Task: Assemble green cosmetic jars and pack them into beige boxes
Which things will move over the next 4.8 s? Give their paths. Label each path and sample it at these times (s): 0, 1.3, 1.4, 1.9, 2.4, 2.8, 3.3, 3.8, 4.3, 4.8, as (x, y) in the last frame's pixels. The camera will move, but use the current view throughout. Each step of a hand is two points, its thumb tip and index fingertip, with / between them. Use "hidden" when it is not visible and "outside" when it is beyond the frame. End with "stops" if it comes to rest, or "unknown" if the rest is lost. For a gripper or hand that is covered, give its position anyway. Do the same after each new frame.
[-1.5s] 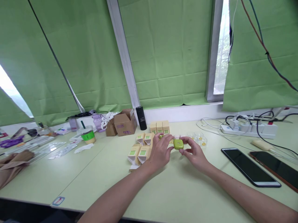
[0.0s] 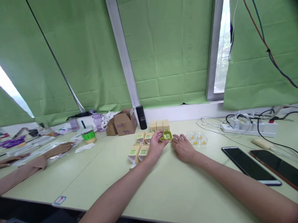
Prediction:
green jar lid: (167, 136) (171, 141) (171, 141) (172, 142) (173, 143) (174, 144) stops
small green loop strap: hidden (180, 139) (180, 139) (179, 141) (178, 142) (176, 144) hidden hidden hidden hidden
left hand: (171, 140)/(164, 132) (172, 146)/(169, 137) (172, 146)/(169, 138) (173, 147)/(169, 138) (173, 148)/(170, 139) (175, 151)/(172, 140) (176, 153)/(176, 142) (177, 153)/(176, 142) (177, 154)/(177, 143) (175, 152)/(175, 141)
right hand: (177, 149)/(172, 146) (182, 138)/(179, 141) (182, 138)/(180, 141) (181, 141)/(180, 138) (179, 144)/(179, 141) (180, 145)/(177, 144) (181, 146)/(177, 146) (181, 146)/(177, 147) (180, 146)/(177, 149) (181, 148)/(174, 144)

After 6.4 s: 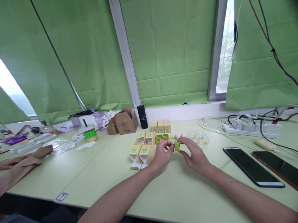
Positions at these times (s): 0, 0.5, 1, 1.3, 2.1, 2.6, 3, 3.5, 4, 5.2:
left hand: (173, 145)/(174, 147) (173, 145)/(174, 147) (172, 145)/(173, 147) (173, 145)/(173, 148) (172, 144)/(172, 148) (169, 144)/(170, 142) (176, 151)/(176, 140) (176, 150)/(176, 140) (175, 149)/(175, 140) (173, 148)/(174, 139)

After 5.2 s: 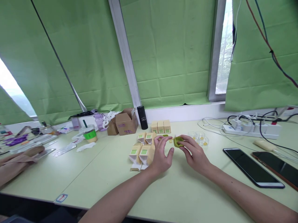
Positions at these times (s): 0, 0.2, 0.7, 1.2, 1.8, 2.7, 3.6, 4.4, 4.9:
green jar lid: (178, 142) (180, 141) (178, 147) (173, 144) (171, 143) stops
small green loop strap: hidden (177, 144) (173, 144) (170, 145) (166, 144) (166, 143) hidden (166, 144) (166, 144)
small white rounded insert: hidden hidden hidden (185, 140) (185, 140) (182, 138) (181, 140) (182, 143) (179, 141)
left hand: (173, 149)/(174, 139) (171, 149)/(173, 139) (174, 152)/(180, 142) (174, 150)/(173, 140) (173, 150)/(170, 139) stops
right hand: (183, 147)/(177, 144) (183, 143)/(181, 141) (181, 143)/(181, 149) (186, 141)/(185, 141) (189, 141)/(185, 137) (183, 138)/(183, 136) (183, 140)/(182, 138) (180, 141)/(179, 140) (179, 143)/(178, 139)

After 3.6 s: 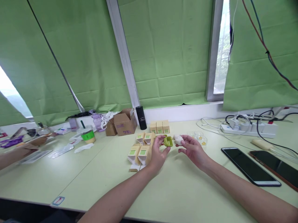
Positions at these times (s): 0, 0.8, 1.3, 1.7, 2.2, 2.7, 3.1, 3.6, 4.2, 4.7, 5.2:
green jar lid: (168, 141) (169, 142) (169, 143) (171, 144) (172, 146) (173, 146) (173, 146) (173, 146) (173, 143) stops
small green loop strap: hidden (164, 144) (165, 145) (166, 145) (168, 147) (169, 148) (169, 148) (168, 148) (169, 143) hidden hidden
small white rounded insert: (179, 141) (180, 143) (177, 141) (176, 143) (177, 144) (177, 144) (177, 144) (177, 144) (177, 143) (175, 143) (174, 145)
left hand: (171, 147)/(166, 138) (171, 147)/(166, 139) (171, 149)/(168, 139) (172, 151)/(172, 139) (173, 152)/(173, 140) (174, 152)/(173, 141) (174, 152)/(173, 142) (175, 153)/(173, 142) (172, 148)/(172, 138) (172, 148)/(172, 137) (172, 145)/(171, 138)
right hand: (182, 141)/(180, 138) (178, 141)/(177, 140) (178, 143)/(177, 140) (176, 144)/(175, 142) (175, 145)/(174, 143) (176, 144)/(174, 145) (176, 144)/(174, 146) (176, 144)/(173, 142) (176, 142)/(176, 141) (174, 146)/(176, 144) (176, 148)/(175, 141)

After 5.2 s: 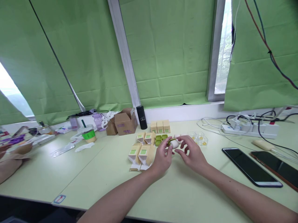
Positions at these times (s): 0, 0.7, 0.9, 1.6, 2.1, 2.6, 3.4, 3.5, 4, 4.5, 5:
left hand: (173, 145)/(172, 137) (175, 146)/(175, 138) (175, 146)/(176, 139) (176, 145)/(174, 139) (178, 148)/(175, 139) (178, 148)/(176, 139) (178, 149)/(173, 138) (178, 150)/(174, 138) (169, 144)/(168, 139) (168, 148)/(175, 139) (173, 150)/(177, 140)
right hand: (177, 148)/(176, 141) (178, 150)/(172, 143) (177, 150)/(172, 143) (177, 149)/(172, 142) (178, 151)/(172, 141) (179, 150)/(172, 142) (179, 149)/(175, 140) (179, 149)/(175, 141) (178, 144)/(178, 138) (178, 142)/(177, 140) (180, 139)/(178, 145)

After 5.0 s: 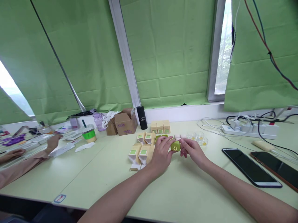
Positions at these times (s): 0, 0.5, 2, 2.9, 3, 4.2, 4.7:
green jar lid: (176, 146) (171, 142) (163, 140) (162, 138) (162, 138) (167, 141) (170, 142)
small green loop strap: (175, 148) (169, 142) hidden hidden hidden hidden hidden
clear jar with yellow sticker: (192, 140) (192, 143) (175, 156) (179, 142) (178, 142) (174, 149) (174, 147)
left hand: (174, 150)/(177, 140) (173, 147)/(169, 138) (166, 137)/(166, 140) (162, 136)/(165, 140) (162, 137)/(165, 140) (168, 139)/(168, 140) (170, 141)/(170, 141)
right hand: (180, 139)/(178, 145) (197, 142)/(195, 143) (179, 162)/(175, 153) (183, 143)/(178, 139) (183, 143)/(177, 139) (175, 152)/(175, 142) (175, 150)/(176, 141)

